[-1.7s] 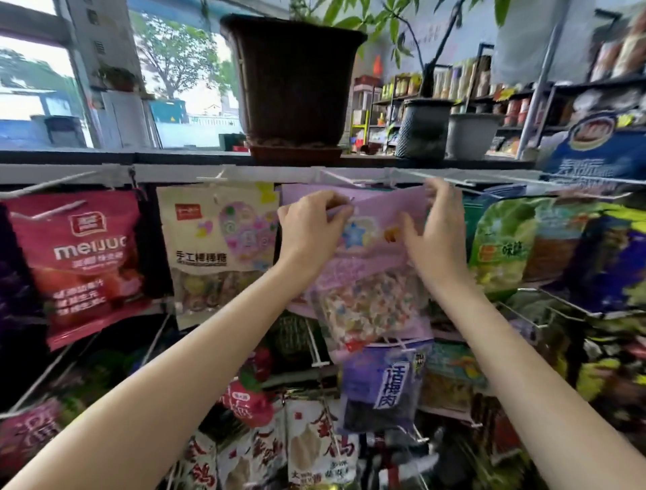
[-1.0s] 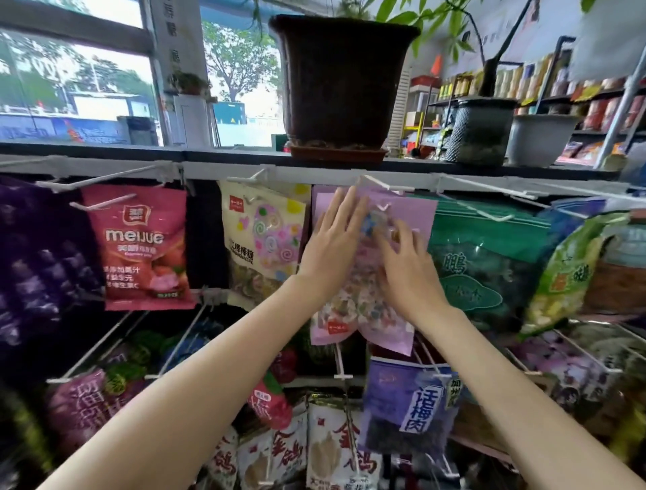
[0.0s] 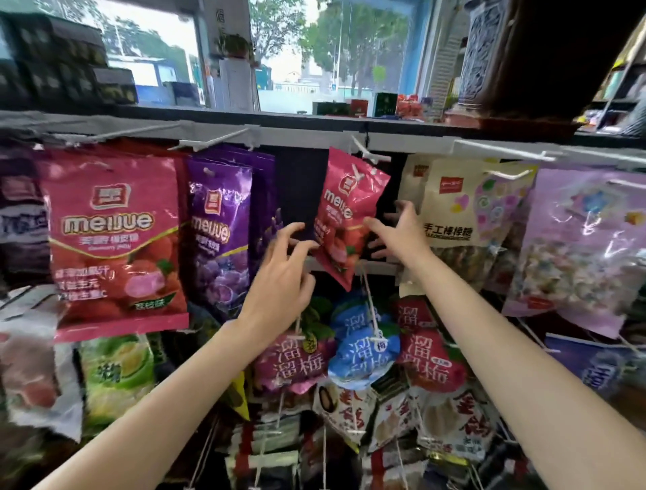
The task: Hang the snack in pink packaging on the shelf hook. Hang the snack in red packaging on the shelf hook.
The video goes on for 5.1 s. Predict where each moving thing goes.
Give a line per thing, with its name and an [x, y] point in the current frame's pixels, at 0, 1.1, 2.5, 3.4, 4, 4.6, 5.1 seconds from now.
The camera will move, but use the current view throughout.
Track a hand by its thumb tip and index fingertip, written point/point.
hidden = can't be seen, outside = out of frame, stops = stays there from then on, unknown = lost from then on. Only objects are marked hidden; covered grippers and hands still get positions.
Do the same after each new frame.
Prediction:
pink Meijue gummy bag: [345, 217] [364, 237] [320, 211] hidden hidden hidden hidden
pink Meijue gummy bag: [115, 245] [115, 245] [138, 245] [236, 289] [370, 249] [345, 229] [327, 212]
left hand: [305, 273]/[313, 250] [328, 274]/[334, 245] [94, 211]/[89, 185] [181, 210]/[191, 157] [345, 181]/[363, 152] [331, 185]/[346, 149] [270, 200]/[287, 183]
right hand: [360, 216]/[390, 200] [371, 197]/[378, 213] [176, 205]/[190, 182] [279, 201]/[298, 178] [397, 164]/[404, 171] [378, 167]/[382, 177] [364, 167]/[367, 140]

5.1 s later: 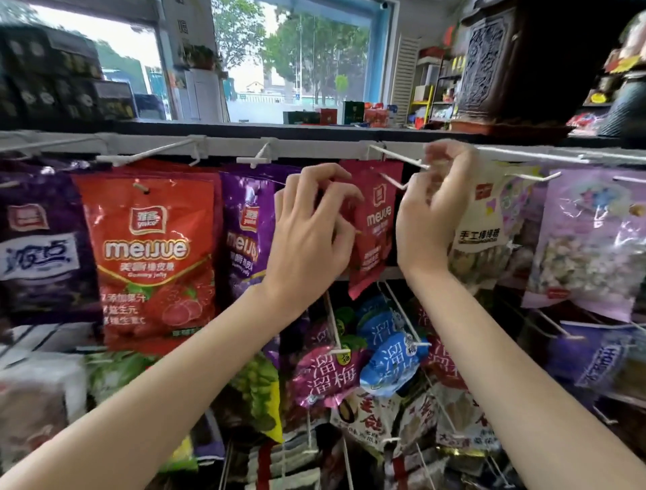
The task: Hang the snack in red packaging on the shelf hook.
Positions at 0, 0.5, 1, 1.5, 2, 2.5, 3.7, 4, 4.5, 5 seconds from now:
red Meijue gummy bag: [153, 261] [163, 266] [178, 269] [180, 266] [182, 271] [185, 270] [101, 260] [91, 263] [68, 265] [68, 265]
pink Meijue gummy bag: hidden hidden hidden hidden hidden hidden [123, 257] [123, 257] [146, 264] [274, 304]
left hand: [332, 214]/[348, 196] [75, 214]/[76, 184] [91, 198]/[74, 164] [97, 189]/[85, 151] [123, 199]/[123, 153] [128, 179]/[126, 146] outside outside [112, 194]/[114, 156] [221, 235]/[218, 228]
right hand: [422, 176]/[429, 150] [176, 216]/[198, 175] [165, 202]/[185, 196] [177, 194]/[206, 180] [144, 188]/[148, 164] [145, 189]/[161, 180] [18, 179]/[21, 181] outside [154, 201]/[156, 192] [300, 219]/[304, 203]

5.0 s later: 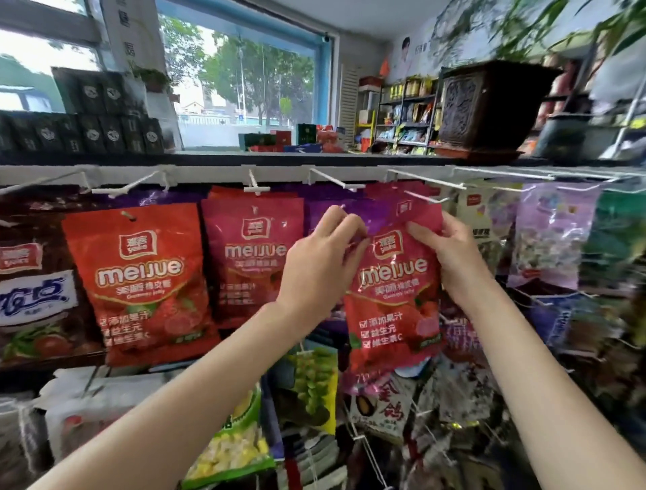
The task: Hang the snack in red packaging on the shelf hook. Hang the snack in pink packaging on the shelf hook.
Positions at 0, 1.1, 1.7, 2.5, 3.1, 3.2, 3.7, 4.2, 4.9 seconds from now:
pink Meijue gummy bag: [394, 288] [449, 235] [417, 227] [407, 230] [407, 230] [407, 230] [407, 230] hidden hidden
pink Meijue gummy bag: [252, 258] [252, 258] [252, 258] [264, 261] [283, 271] [307, 261] [460, 276] [448, 245] [444, 236]
left hand: [372, 238]/[360, 235] [428, 192]/[427, 194] [391, 206]/[384, 189] [258, 253]/[263, 228] [220, 227]/[225, 203] [241, 206]/[245, 181] [452, 220]/[442, 204] [441, 189]/[440, 195] [435, 192]/[428, 197]
right hand: [403, 226]/[407, 214] [452, 195]/[455, 190] [428, 190]/[428, 195] [305, 223]/[309, 204] [285, 192]/[289, 207] [316, 172]/[318, 189] [494, 207]/[498, 219] [474, 192]/[479, 201] [465, 186]/[467, 197]

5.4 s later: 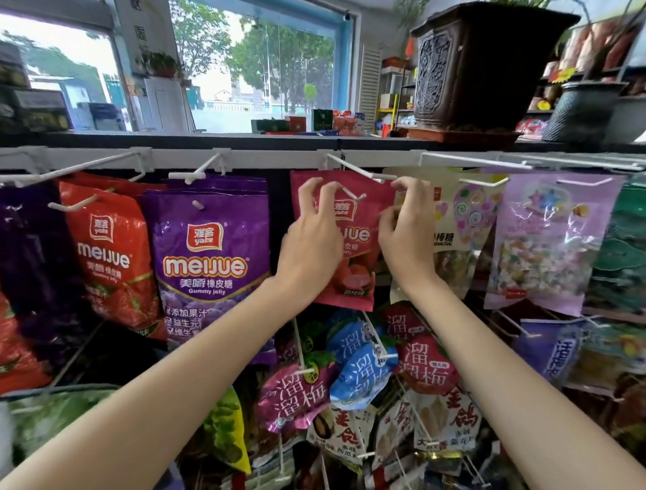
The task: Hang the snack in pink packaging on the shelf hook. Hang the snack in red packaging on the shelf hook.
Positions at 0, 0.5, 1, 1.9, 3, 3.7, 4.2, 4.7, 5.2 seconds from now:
red Meijue gummy bag: [16, 343] [16, 343] [24, 288] [164, 307] [170, 274] [144, 278] [144, 278] hidden hidden
left hand: [330, 223]/[337, 184] [106, 262]/[111, 232] outside [16, 227]/[37, 225] [59, 211]/[72, 188] [149, 323]/[172, 304] [427, 363]/[436, 337] [550, 368]/[549, 351] [620, 303]/[629, 286]
right hand: [392, 207]/[393, 186] [158, 232]/[149, 195] outside [49, 247]/outside [130, 226]/[117, 201] [206, 302]/[202, 276] [496, 379]/[477, 355] [631, 401]/[611, 385] outside

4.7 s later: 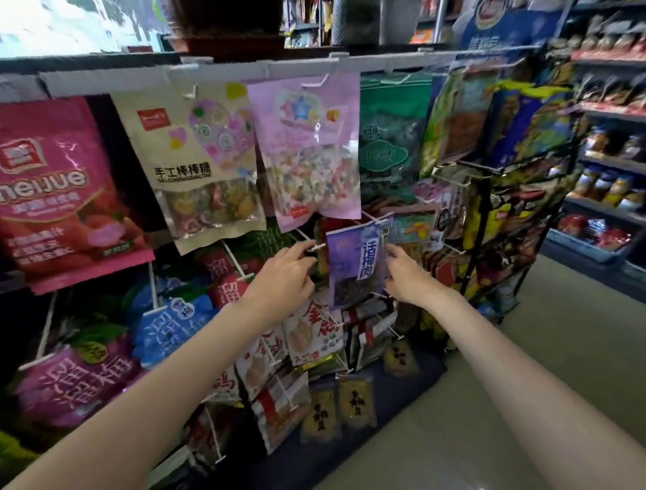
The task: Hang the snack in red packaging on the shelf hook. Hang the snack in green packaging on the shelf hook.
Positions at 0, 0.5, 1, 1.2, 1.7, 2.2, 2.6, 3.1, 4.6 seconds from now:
green durian candy bag: [436, 126] [436, 126] [447, 121] [445, 121] [446, 116] [447, 118] [439, 117] [440, 121] [384, 281]
purple dried plum bag: [357, 263] [357, 263] [357, 263] [357, 263] [357, 263] [357, 263] [357, 263] [357, 263] [351, 250]
left hand: [309, 273]/[316, 258] [372, 199]/[382, 181] [450, 113]/[437, 105] [452, 91]/[447, 88] [439, 115]/[438, 96] [438, 187]/[435, 183] [445, 127]/[445, 99] [442, 132]/[441, 109] [389, 250]/[393, 254]
right hand: [387, 279]/[380, 270] [421, 192]/[426, 162] [446, 123]/[451, 106] [445, 118]/[447, 99] [455, 112]/[448, 95] [436, 201]/[423, 200] [457, 93]/[452, 64] [455, 71]/[449, 70] [389, 225]/[373, 206]

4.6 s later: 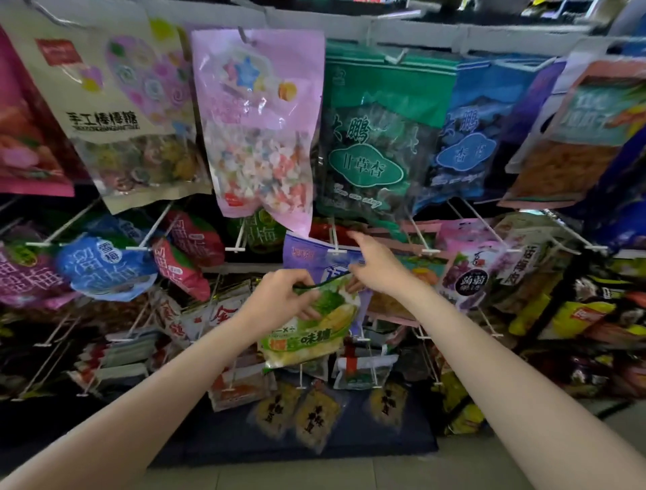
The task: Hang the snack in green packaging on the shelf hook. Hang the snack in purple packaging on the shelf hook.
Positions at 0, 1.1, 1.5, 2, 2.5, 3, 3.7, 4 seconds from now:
green durian candy bag: [311, 323] [324, 308] [339, 282] [338, 286] [330, 289] [325, 289] stops
purple dried plum bag: [323, 268] [409, 323] [401, 330] [410, 325] [400, 317] [428, 296] [550, 165] [515, 165]
left hand: [316, 290]/[310, 299] [323, 267]/[321, 268] [332, 252]/[334, 249] [325, 255]/[329, 250] [333, 269]/[324, 250] [409, 221]/[410, 204] [587, 42]/[552, 48] [525, 57]/[512, 58]
right hand: [348, 260]/[346, 228] [413, 274]/[413, 274] [425, 292]/[428, 291] [423, 289]/[429, 285] [418, 275]/[421, 276] [443, 240]/[453, 246] [562, 52]/[552, 58] [538, 56]/[526, 60]

